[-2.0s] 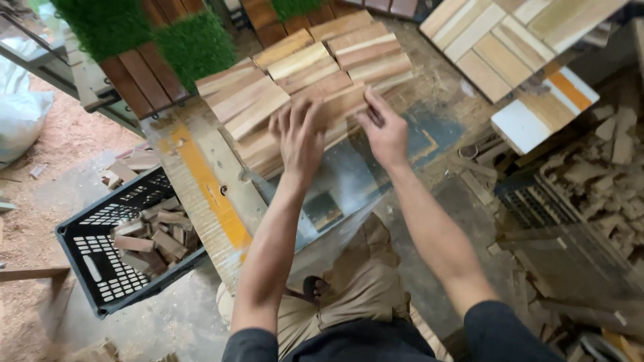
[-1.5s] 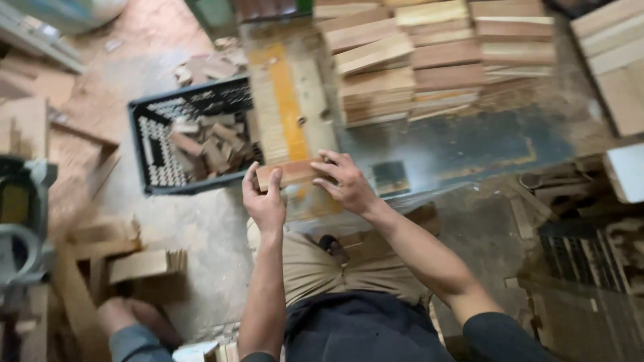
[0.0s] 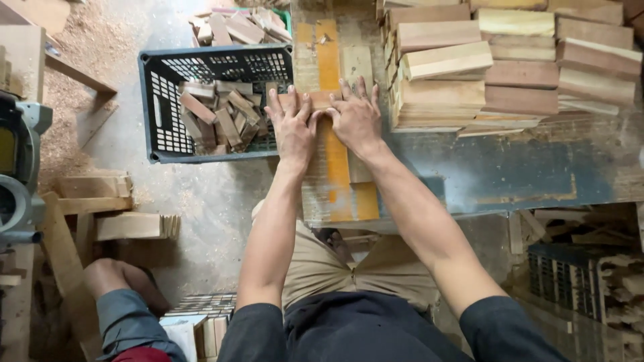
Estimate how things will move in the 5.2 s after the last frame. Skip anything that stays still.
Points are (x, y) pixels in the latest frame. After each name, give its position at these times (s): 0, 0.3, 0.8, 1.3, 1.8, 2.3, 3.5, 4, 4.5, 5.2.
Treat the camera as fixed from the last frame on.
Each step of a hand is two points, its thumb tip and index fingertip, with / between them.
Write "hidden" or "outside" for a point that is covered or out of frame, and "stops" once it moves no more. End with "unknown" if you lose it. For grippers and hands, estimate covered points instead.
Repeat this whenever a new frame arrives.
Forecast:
reddish-brown wooden slat: (310, 102) (319, 76) (315, 147) (315, 169) (317, 131) (316, 114) (310, 121) (298, 145) (211, 106) hidden
left hand: (322, 113)/(307, 96) (315, 81)/(305, 65) (321, 153)/(304, 147) (326, 187)/(316, 171) (323, 139)/(318, 127) (324, 122)/(316, 110) (263, 121)/(266, 110) (257, 164)/(252, 143) (210, 150)/(197, 144) (438, 81)/(413, 52)
right hand: (326, 111)/(329, 98) (329, 94)/(335, 75) (316, 190)/(331, 163) (330, 181)/(332, 163) (328, 140)/(330, 124) (327, 123)/(328, 106) (347, 114)/(350, 95) (333, 154)/(333, 124) (271, 154)/(267, 129) (497, 71)/(510, 46)

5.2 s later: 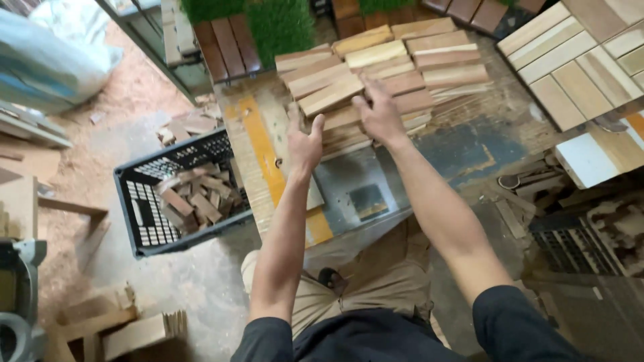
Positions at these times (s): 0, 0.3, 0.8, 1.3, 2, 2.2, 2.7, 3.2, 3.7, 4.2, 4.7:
pale two-tone wooden slat: (330, 94) (336, 103) (334, 133) (254, 216) (254, 186) (253, 177) (249, 164) (245, 133) (242, 174) (254, 220) (253, 181)
left hand: (323, 118)/(299, 104) (308, 122)/(289, 109) (318, 153)/(304, 132) (239, 230)/(246, 224) (259, 195)/(242, 186) (258, 185)/(242, 175) (255, 173)/(238, 160) (242, 144)/(230, 134) (253, 173)/(241, 167) (239, 224)/(228, 214) (262, 186)/(252, 175)
right hand: (355, 97)/(360, 78) (345, 92)/(348, 78) (342, 138)/(352, 110) (272, 218)/(268, 204) (269, 189)/(267, 176) (266, 181)/(264, 167) (259, 164)/(257, 157) (250, 135)/(255, 118) (247, 204)/(251, 164) (269, 221)/(264, 204) (263, 185)/(263, 171)

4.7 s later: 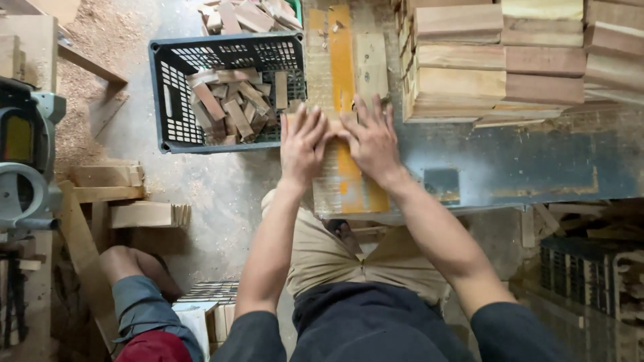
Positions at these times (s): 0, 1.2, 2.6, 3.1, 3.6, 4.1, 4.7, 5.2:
pale two-tone wooden slat: (326, 124) (326, 43) (294, 188) (211, 109) hidden hidden hidden hidden
light tan wooden slat: (461, 82) (461, 82) (461, 82) (461, 82) (461, 82) (415, 112) (333, 155) (329, 154)
left hand: (335, 134)/(327, 116) (327, 52)/(320, 35) (259, 176)/(265, 162) (198, 137)/(194, 140) (421, 128)/(406, 94) (398, 145)/(373, 111) (316, 174)/(314, 166) (316, 154)/(310, 138)
right hand: (338, 133)/(341, 116) (335, 47)/(335, 30) (322, 145)/(331, 179) (336, 171)/(334, 169) (507, 109)/(515, 95) (440, 142)/(459, 124) (356, 165)/(357, 156) (338, 170)/(348, 146)

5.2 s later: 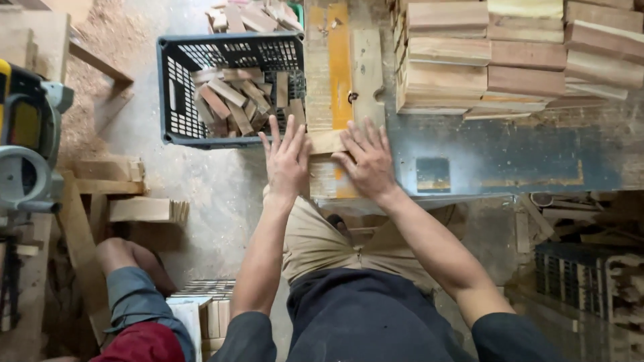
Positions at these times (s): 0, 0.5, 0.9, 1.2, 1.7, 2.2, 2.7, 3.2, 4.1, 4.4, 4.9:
light tan wooden slat: (322, 142) (323, 106) (323, 95) (324, 81) (324, 62) (315, 142) (325, 142) (323, 102) (321, 53) (323, 72) (320, 97)
left hand: (309, 140)/(304, 124) (319, 118)/(315, 103) (320, 106)/(315, 91) (321, 91)/(315, 75) (311, 77)/(310, 47) (295, 137)/(278, 121) (325, 158)/(321, 144) (325, 113)/(320, 100) (315, 67)/(317, 53) (304, 70)/(302, 60) (274, 103)/(279, 89)
right hand: (329, 155)/(339, 133) (337, 118)/(341, 101) (335, 107)/(341, 88) (335, 91)/(339, 74) (357, 80)/(356, 59) (330, 164)/(331, 134) (332, 154)/(338, 135) (332, 114)/(336, 94) (332, 64)/(337, 45) (353, 75)/(344, 57) (361, 93)/(363, 79)

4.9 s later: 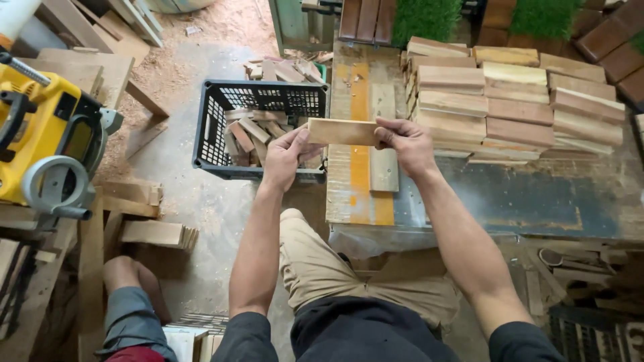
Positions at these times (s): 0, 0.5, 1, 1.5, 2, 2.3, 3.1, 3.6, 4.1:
light tan wooden slat: (343, 132) (334, 156) (242, 128) hidden hidden hidden hidden hidden hidden
tan wooden slat: (452, 127) (452, 127) (452, 127) (452, 127) (387, 155) (334, 179) (345, 154) (343, 135) (345, 115)
left hand: (305, 133)/(310, 123) (313, 156)/(308, 143) (327, 157)/(323, 150) (436, 152)/(418, 117) (374, 163)/(359, 143) (323, 177)/(307, 163) (344, 161)/(340, 147) (345, 143)/(340, 129) (343, 122)/(341, 109)
right hand: (378, 131)/(379, 120) (370, 143)/(371, 136) (400, 151)/(400, 140) (470, 154)/(495, 129) (410, 179)/(418, 163) (358, 186)/(363, 172) (352, 161)/(358, 145) (352, 143)/(357, 127) (352, 118)/(357, 106)

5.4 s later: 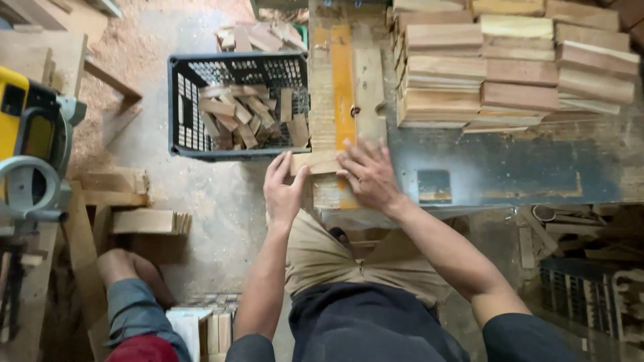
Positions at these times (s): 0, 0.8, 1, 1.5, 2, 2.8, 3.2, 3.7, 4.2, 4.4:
tan wooden slat: (318, 162) (325, 119) (326, 116) (326, 110) (325, 94) (329, 57) (326, 97) (304, 161) (219, 99) hidden
left hand: (305, 169)/(289, 152) (325, 129)/(317, 114) (325, 126)/(318, 111) (326, 120)/(318, 105) (323, 104)/(318, 90) (323, 63)/(317, 50) (310, 89)/(312, 99) (275, 166)/(276, 149) (226, 118)/(216, 128) (322, 126)/(311, 110)
right hand: (336, 173)/(337, 157) (336, 130)/(339, 116) (338, 126)/(339, 112) (337, 120)/(339, 106) (336, 102)/(337, 91) (338, 63)/(340, 51) (349, 90)/(348, 74) (336, 130)/(337, 134) (349, 139)/(346, 136) (404, 131)/(405, 127)

